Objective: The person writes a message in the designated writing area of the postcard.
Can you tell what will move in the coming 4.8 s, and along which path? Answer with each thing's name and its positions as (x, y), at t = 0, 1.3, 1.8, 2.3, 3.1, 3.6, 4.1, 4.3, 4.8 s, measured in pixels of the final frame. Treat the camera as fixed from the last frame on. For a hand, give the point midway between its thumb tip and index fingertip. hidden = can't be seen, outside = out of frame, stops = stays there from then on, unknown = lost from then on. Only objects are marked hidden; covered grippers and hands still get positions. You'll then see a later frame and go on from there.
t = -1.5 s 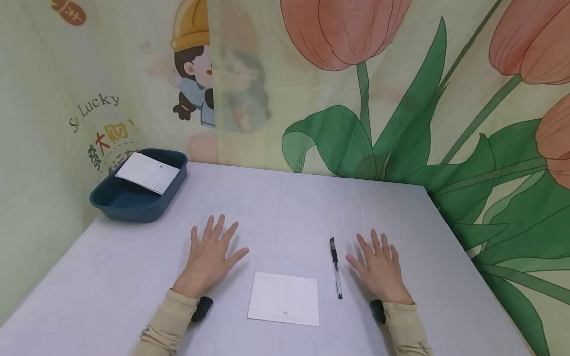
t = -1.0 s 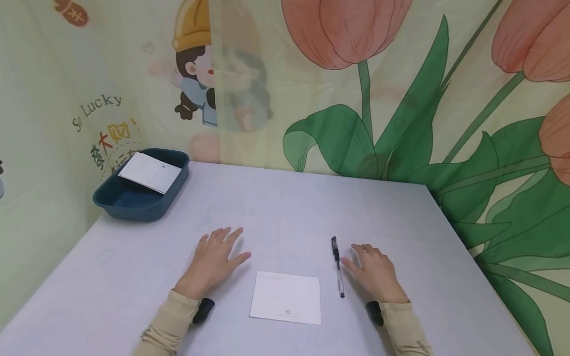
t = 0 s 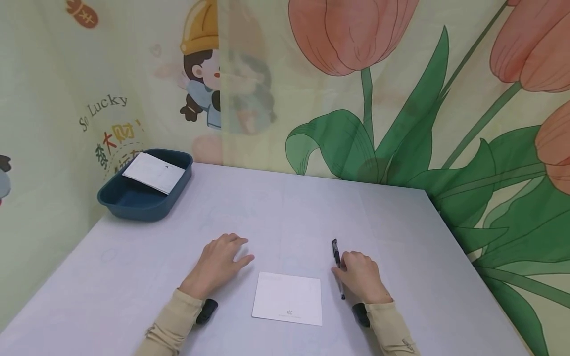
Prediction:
black and clear gel pen: (339, 270) (313, 262) (305, 268) (304, 270) (306, 268) (307, 263) (309, 263) (310, 264) (313, 267)
pen cap with black clip: (335, 247) (292, 255) (283, 264) (282, 267) (281, 265) (281, 260) (282, 262) stops
left hand: (247, 251) (267, 260) (278, 266) (279, 269) (277, 268) (278, 264) (280, 265) (281, 266) (283, 268)
right hand: (338, 272) (316, 267) (307, 272) (306, 273) (308, 268) (310, 262) (308, 264) (306, 265) (304, 266)

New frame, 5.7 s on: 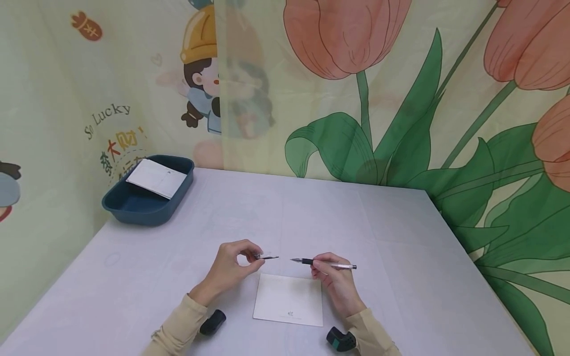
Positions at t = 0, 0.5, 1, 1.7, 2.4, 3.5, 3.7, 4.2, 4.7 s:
black and clear gel pen: (324, 263) (323, 263) (323, 263) (324, 263) (323, 264) (324, 263) (326, 262) (327, 261) (317, 272)
pen cap with black clip: (265, 257) (253, 248) (229, 237) stops
white postcard: (289, 300) (289, 300) (289, 300) (289, 300) (289, 300) (289, 300) (289, 298) (300, 299) (302, 298)
left hand: (260, 260) (247, 250) (227, 241) (225, 248) (230, 248) (258, 294) (259, 295) (267, 300) (270, 297)
right hand: (311, 263) (311, 262) (310, 263) (311, 262) (311, 263) (312, 261) (313, 260) (311, 260) (296, 274)

